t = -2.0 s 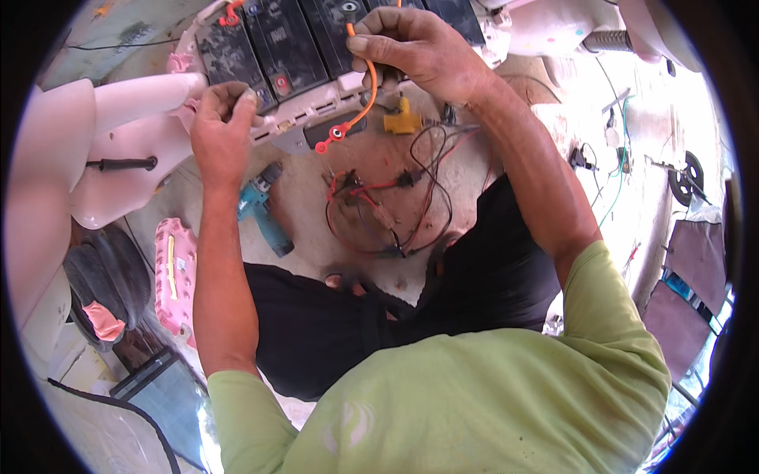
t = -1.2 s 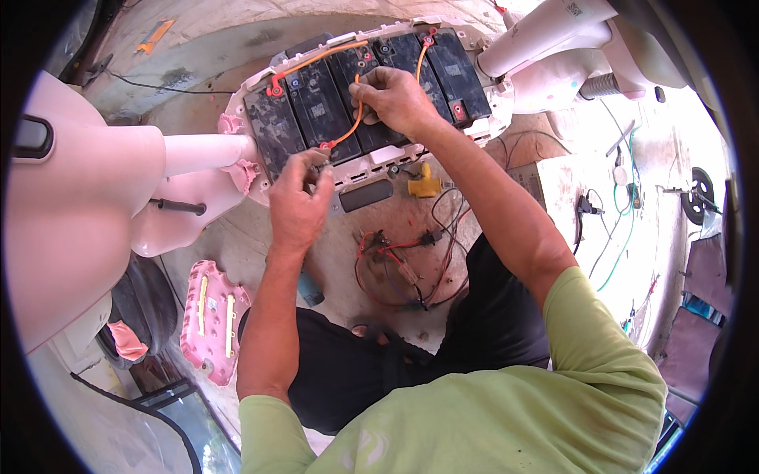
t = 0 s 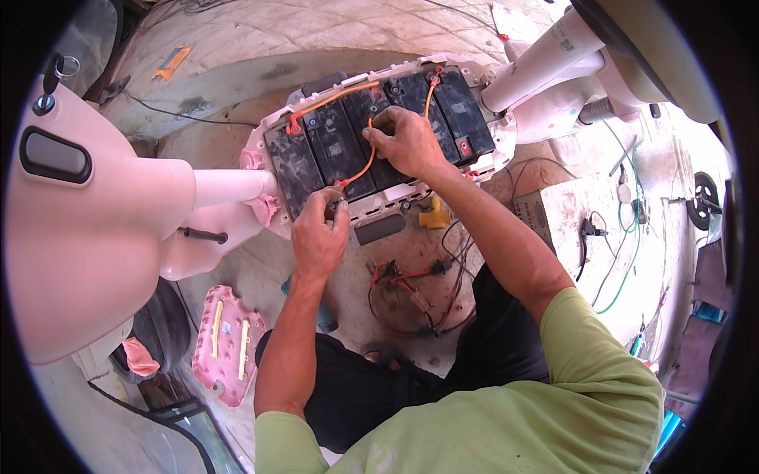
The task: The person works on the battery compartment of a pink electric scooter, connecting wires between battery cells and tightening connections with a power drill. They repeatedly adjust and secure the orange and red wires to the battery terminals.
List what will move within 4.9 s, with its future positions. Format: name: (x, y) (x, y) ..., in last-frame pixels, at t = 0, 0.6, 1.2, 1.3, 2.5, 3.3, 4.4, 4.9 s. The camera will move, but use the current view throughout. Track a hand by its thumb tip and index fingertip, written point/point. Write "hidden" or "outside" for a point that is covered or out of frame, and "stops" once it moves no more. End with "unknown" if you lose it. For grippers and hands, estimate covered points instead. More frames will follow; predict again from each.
short orange jumper wire with red terminal cap: (371, 158) (370, 146) (334, 154) (334, 157) (336, 172) (338, 174) (342, 108) (338, 103)
small metal terminal screw: hidden hidden (300, 169) (299, 167) (321, 181) (321, 177) hidden hidden
left hand: (341, 207)/(335, 195) (338, 197)/(335, 189) (301, 179)/(297, 168) (298, 178)/(293, 167) (318, 189)/(315, 180) (317, 182)/(314, 176) (302, 120)/(299, 116) (301, 125)/(298, 125)
right hand: (367, 131)/(378, 129) (369, 118)/(375, 107) (346, 149)/(336, 149) (343, 155)/(334, 156) (353, 172)/(340, 166) (355, 176)/(345, 169) (366, 113)/(358, 105) (357, 107)/(351, 99)

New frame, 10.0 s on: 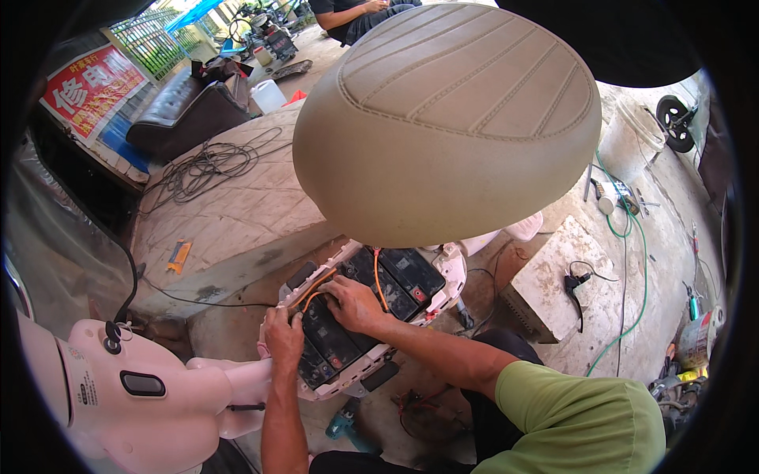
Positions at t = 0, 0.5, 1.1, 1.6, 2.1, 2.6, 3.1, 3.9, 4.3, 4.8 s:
short orange jumper wire with red terminal cap: (315, 294) (315, 295) (318, 291) (315, 293) (320, 290) (319, 283) (317, 277) stops

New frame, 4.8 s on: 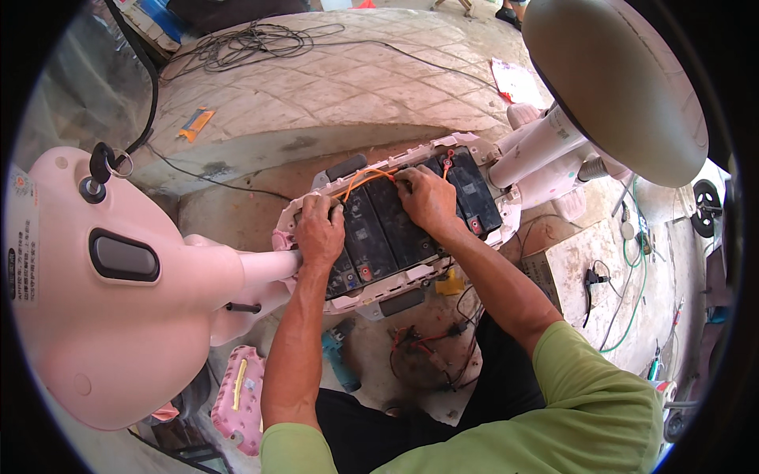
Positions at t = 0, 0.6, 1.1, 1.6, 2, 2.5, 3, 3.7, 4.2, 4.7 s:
left hand: (338, 207)/(333, 204) (336, 206)/(326, 200) (333, 206)/(327, 197) (339, 205)/(329, 187) (372, 196)/(365, 170) (374, 206)/(363, 171) (372, 206)/(364, 178) (372, 206)/(365, 178) unknown

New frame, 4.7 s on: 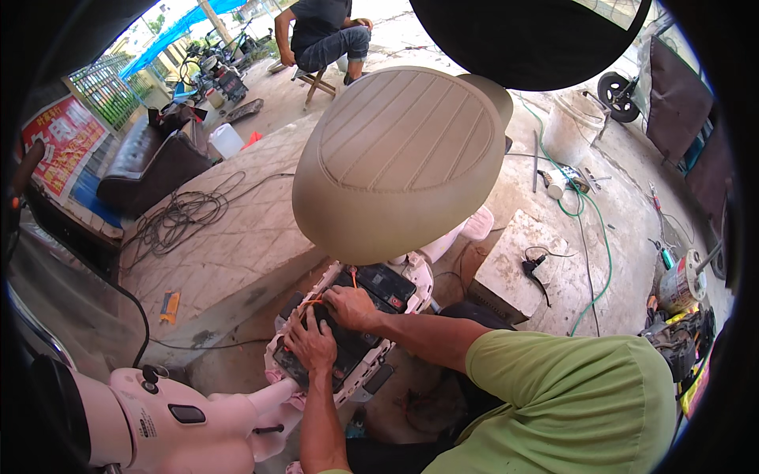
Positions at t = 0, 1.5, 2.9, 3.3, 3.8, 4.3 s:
right hand: (327, 307)/(325, 299) (426, 393)/(430, 384) (426, 407)/(425, 395) (343, 342)/(343, 337) (327, 299)/(324, 295) (329, 293)/(325, 288)

